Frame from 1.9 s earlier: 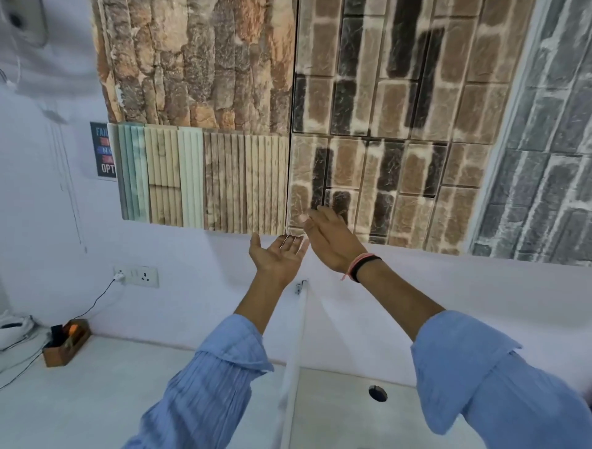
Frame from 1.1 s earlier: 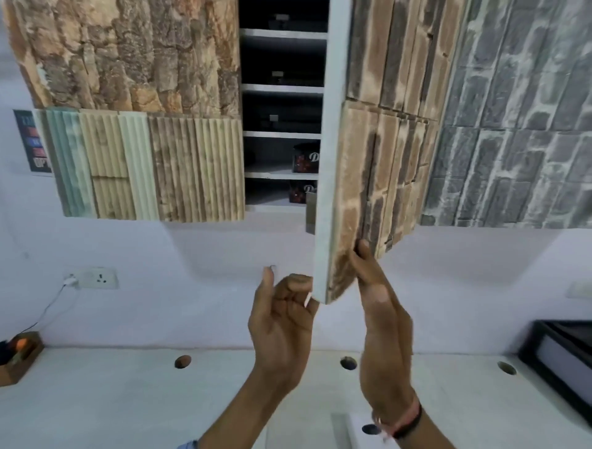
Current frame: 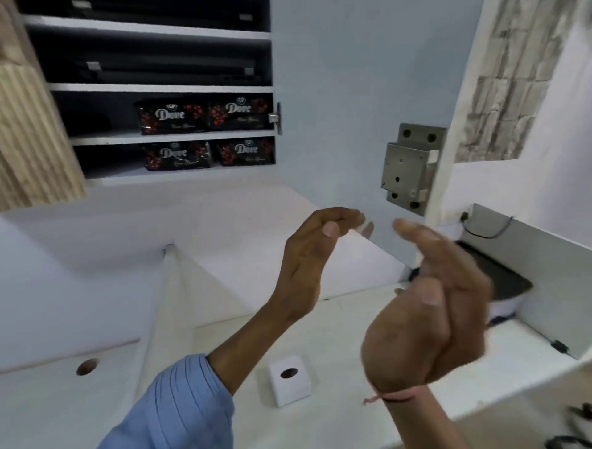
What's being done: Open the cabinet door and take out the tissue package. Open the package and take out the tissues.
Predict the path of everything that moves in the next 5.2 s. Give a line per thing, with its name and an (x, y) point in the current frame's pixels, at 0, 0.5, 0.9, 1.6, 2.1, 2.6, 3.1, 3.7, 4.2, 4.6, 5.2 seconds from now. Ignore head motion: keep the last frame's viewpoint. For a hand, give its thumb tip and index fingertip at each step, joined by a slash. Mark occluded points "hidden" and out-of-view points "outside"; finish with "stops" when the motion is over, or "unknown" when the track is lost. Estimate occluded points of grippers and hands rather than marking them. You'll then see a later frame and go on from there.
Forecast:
brick-patterned cabinet door: (370, 106) (359, 98) (359, 98) (359, 98) (359, 98) (359, 98) (359, 98) (359, 98) hidden hidden hidden
black and clear Dove tissue package: (177, 156) (177, 156) (177, 156) (175, 161) (173, 168) (184, 257) (220, 316) (239, 351) (235, 367) (233, 381) (241, 396)
stack of white tissues: hidden hidden hidden hidden hidden (177, 240) (222, 302) (245, 344) (241, 362) (242, 376) (296, 366)
left hand: (328, 220)/(352, 216) (140, 176)/(159, 179) (108, 146)/(126, 153) (96, 160)/(123, 168) (118, 215)/(145, 219) (171, 266)/(182, 261) (213, 313)/(215, 308) (231, 332)/(227, 336) (223, 367)/(223, 356) (220, 378)/(224, 368) (225, 404)/(218, 396)
right hand: (418, 277)/(410, 238) (220, 171)/(215, 171) (203, 163)/(209, 163) (203, 157)/(208, 167) (187, 157)/(185, 164) (196, 283)/(204, 263) (258, 288)/(250, 283) (244, 344)/(250, 341) (241, 359)/(245, 349) (240, 373)/(239, 370) (300, 365)/(306, 366)

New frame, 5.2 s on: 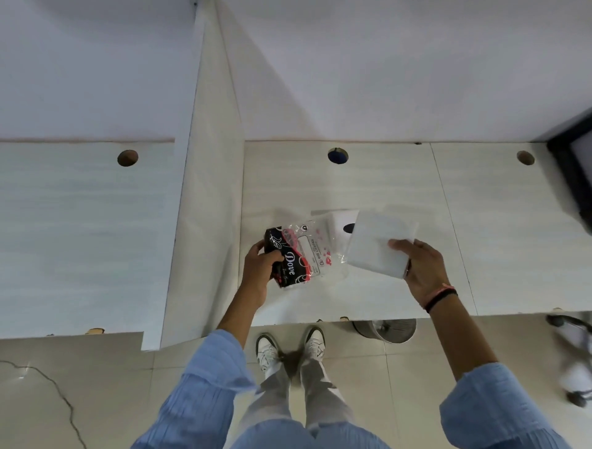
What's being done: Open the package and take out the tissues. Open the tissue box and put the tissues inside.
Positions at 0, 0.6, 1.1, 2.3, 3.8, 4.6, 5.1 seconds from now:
black and clear Dove tissue package: (302, 252) (272, 265) (273, 257) stops
stack of white tissues: (379, 243) (305, 263) (288, 266) stops
white tissue box with oval slot: (344, 228) (344, 228) (344, 228) (348, 238) (349, 263) (354, 259) (354, 259)
gray square tissue box lid: hidden hidden hidden (326, 240) (286, 263) (393, 270) (386, 269)
left hand: (283, 259)/(274, 243) (260, 271)/(264, 267) (271, 278)/(272, 265) (340, 234)/(321, 230) (275, 253)/(281, 247) (279, 275)/(275, 273) (290, 273)/(276, 272)
right hand: (388, 246)/(389, 243) (311, 263)/(314, 258) (295, 265)/(306, 262) (358, 256)/(347, 245) (368, 286)/(352, 291) (405, 284)/(411, 277) (392, 275)/(396, 268)

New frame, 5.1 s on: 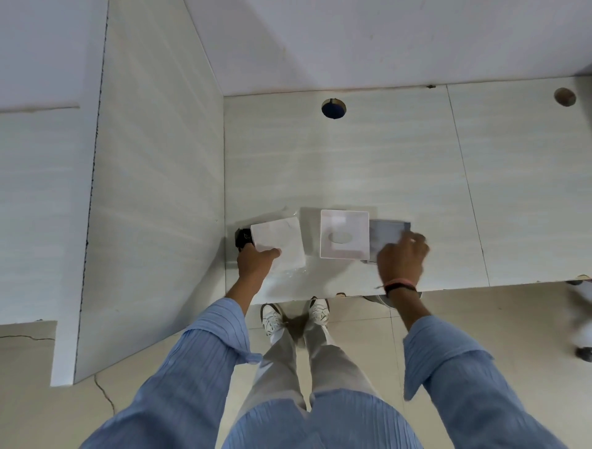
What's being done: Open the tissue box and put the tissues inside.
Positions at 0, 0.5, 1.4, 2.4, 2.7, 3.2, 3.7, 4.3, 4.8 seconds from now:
stack of white tissues: (278, 243) (284, 245) (288, 244) (280, 238) (319, 244) (348, 232) (342, 232) stops
left hand: (279, 250)/(264, 249) (278, 257)/(273, 253) (290, 248)/(276, 247) (278, 240)/(272, 230) (315, 246)/(317, 236) (332, 238)/(330, 243) (322, 239)/(324, 241) (321, 261)/(316, 222) (328, 255)/(322, 234)
right hand: (393, 249)/(398, 240) (298, 275)/(290, 257) (312, 283)/(293, 264) (316, 250)/(318, 238) (333, 234)/(325, 235) (362, 226)/(365, 232) (356, 231)/(358, 234) (353, 257)/(363, 231) (360, 249)/(361, 255)

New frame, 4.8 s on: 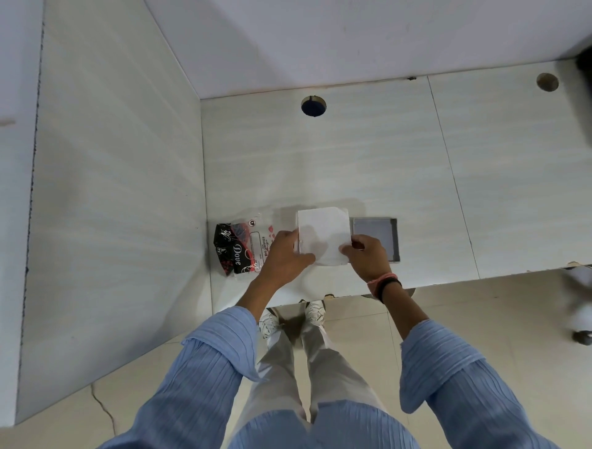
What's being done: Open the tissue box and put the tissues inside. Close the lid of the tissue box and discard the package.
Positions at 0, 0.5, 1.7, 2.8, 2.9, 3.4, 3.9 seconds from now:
left hand: (311, 257)/(306, 236) (299, 249)/(293, 234) (309, 252)/(314, 237) (308, 260)/(307, 229) (308, 261)/(308, 228) (308, 259)/(309, 233) (312, 251)/(313, 243)
right hand: (344, 249)/(346, 256) (346, 246)/(352, 237) (337, 250)/(334, 237) (340, 260)/(338, 230) (340, 265)/(338, 232) (338, 258)/(334, 232) (354, 252)/(360, 261)

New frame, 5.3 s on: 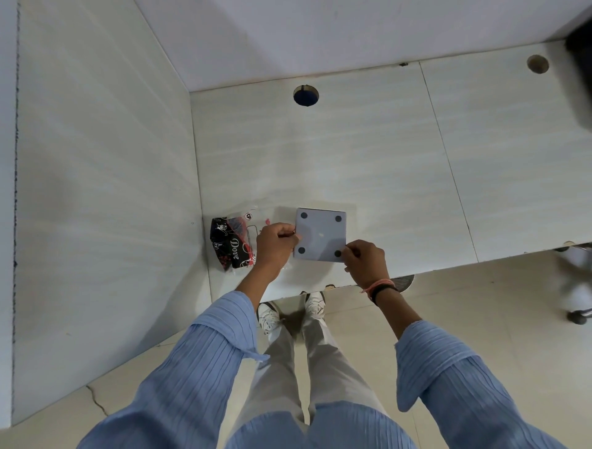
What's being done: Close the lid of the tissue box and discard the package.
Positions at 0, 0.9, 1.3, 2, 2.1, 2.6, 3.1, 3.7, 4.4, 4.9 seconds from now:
black and clear Dove tissue package: (238, 241) (238, 241) (238, 241) (238, 241) (238, 241) (238, 241) (233, 238) (271, 288) (285, 367) (364, 374)
white tissue box with oval slot: (320, 237) (320, 232) (321, 232) (324, 216) (324, 214) (323, 207) stops
left hand: (295, 238)/(294, 230) (299, 237)/(293, 223) (294, 244)/(304, 228) (306, 232)/(295, 221) (306, 233)/(297, 214) (309, 236)/(302, 210) (248, 232)/(238, 207) (273, 285)/(279, 275) (278, 323)/(287, 319) (354, 346)/(352, 328)
right hand: (345, 250)/(342, 258) (339, 250)/(348, 237) (344, 254)/(344, 230) (349, 228)/(352, 220) (348, 230)/(351, 217) (346, 216)/(344, 202) (351, 238)/(349, 234) (288, 249)/(282, 258) (311, 306)/(297, 312) (366, 350)/(371, 340)

